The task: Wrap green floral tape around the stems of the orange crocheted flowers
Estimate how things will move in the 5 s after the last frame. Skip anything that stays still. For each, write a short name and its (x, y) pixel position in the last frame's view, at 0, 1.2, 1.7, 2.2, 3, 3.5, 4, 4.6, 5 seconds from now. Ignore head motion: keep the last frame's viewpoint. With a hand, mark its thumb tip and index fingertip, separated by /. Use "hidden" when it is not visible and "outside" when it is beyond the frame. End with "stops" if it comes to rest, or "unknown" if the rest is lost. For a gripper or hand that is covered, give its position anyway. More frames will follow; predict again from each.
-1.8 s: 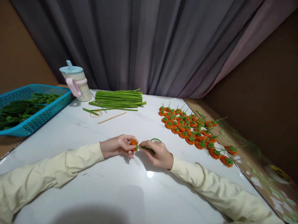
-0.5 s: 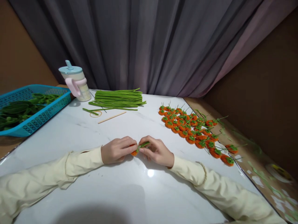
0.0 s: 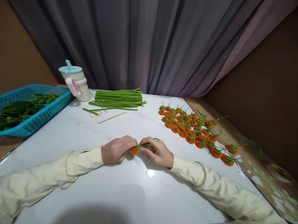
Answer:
orange crocheted flower with green stem: (136, 149) (137, 146) (136, 145) (137, 144) stops
roll of green floral tape: (156, 142) hidden (155, 152) (155, 151) (154, 153) (154, 152) (153, 152) (156, 140) (156, 140)
left hand: (130, 148)/(140, 145) (138, 151)/(139, 148) (138, 149)/(137, 147) (136, 146)/(139, 142) (138, 146)/(138, 144) (139, 142)/(137, 140) (140, 142)/(138, 140) (140, 142)/(138, 144) (140, 140)/(138, 144)
right hand: (142, 148)/(140, 147) (141, 148)/(142, 147) (143, 145)/(141, 146) (142, 143)/(142, 144) (143, 147)/(142, 146) (143, 142)/(141, 144) (142, 145)/(141, 145) (145, 148)/(139, 146) (143, 146)/(138, 147)

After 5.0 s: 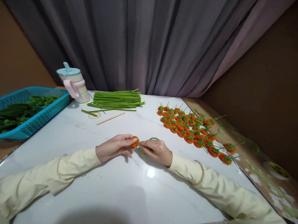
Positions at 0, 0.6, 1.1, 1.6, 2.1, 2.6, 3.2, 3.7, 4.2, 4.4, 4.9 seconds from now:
orange crocheted flower with green stem: (136, 143) (134, 151) (135, 153) (135, 151) (136, 148) (137, 150) (137, 150) (137, 152) (137, 151) (136, 150) (134, 149)
roll of green floral tape: (154, 141) (151, 156) (154, 157) (153, 157) (155, 156) (155, 156) (155, 156) (154, 155) (155, 156) (154, 156) (154, 149)
left hand: (138, 140)/(136, 144) (136, 154)/(138, 155) (136, 151)/(136, 152) (136, 149)/(137, 148) (135, 147)/(136, 149) (129, 146)/(138, 150) (132, 149)/(137, 152) (135, 153)/(137, 154) (134, 150)/(140, 153) (136, 150)/(138, 154) (136, 148)/(134, 151)
right hand: (141, 147)/(137, 147) (139, 154)/(139, 154) (142, 155)/(140, 154) (141, 153)/(140, 151) (142, 151)/(140, 148) (143, 152)/(141, 149) (142, 152)/(140, 148) (141, 152)/(141, 151) (141, 152)/(141, 151) (141, 153)/(140, 151) (138, 150)/(139, 151)

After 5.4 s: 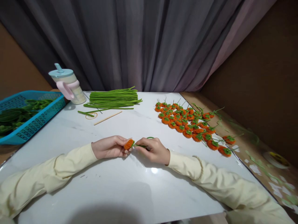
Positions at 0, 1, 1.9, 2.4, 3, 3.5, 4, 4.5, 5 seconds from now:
roll of green floral tape: (151, 139) (151, 151) (151, 151) (151, 151) (150, 151) stops
left hand: (131, 144)/(131, 147) (133, 149)/(136, 146) (135, 147)/(133, 144) (132, 143)/(133, 138) (130, 144)/(133, 138) (129, 144)/(136, 138) (130, 145)/(136, 139) (129, 145)/(134, 140) (130, 144)/(137, 139)
right hand: (136, 148)/(135, 149) (136, 146)/(137, 146) (136, 144)/(136, 143) (137, 140)/(134, 138) (136, 141)/(138, 138) (135, 141)/(138, 138) (135, 140)/(137, 140) stops

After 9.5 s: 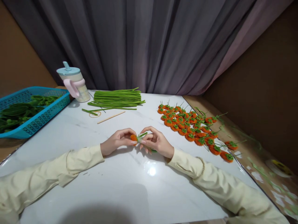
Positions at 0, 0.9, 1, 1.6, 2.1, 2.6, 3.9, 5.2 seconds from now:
left hand: (137, 143)/(137, 138) (141, 144)/(137, 151) (140, 144)/(137, 151) (140, 146)/(138, 153) (140, 147)/(137, 154) (141, 143)/(134, 153) (140, 142)/(132, 151) (144, 147)/(137, 159)
right hand: (141, 141)/(142, 135) (141, 151)/(142, 142) (141, 151)/(142, 143) (136, 154)/(137, 154) (137, 152)/(138, 157) (137, 151)/(136, 154) (135, 152)/(134, 155) (141, 155)/(140, 158)

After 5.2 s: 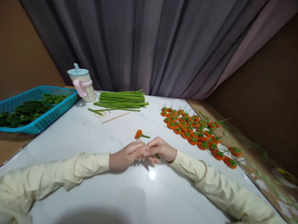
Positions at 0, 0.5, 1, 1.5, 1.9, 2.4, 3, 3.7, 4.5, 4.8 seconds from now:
left hand: (148, 147)/(140, 159) (148, 141)/(140, 151) (147, 142)/(138, 151) (147, 144)/(141, 157) (146, 148)/(135, 159) (147, 150)/(136, 163) (146, 147)/(138, 158) (146, 152)/(135, 160) (142, 154)/(139, 162) (142, 157)/(136, 163)
right hand: (145, 155)/(144, 158) (143, 148)/(140, 152) (143, 149)/(139, 154) (144, 155)/(142, 159) (144, 155)/(145, 159) (146, 158)/(150, 160) (147, 159)/(147, 162) (146, 158)/(145, 161) (146, 155)/(144, 162) (146, 161)/(145, 164)

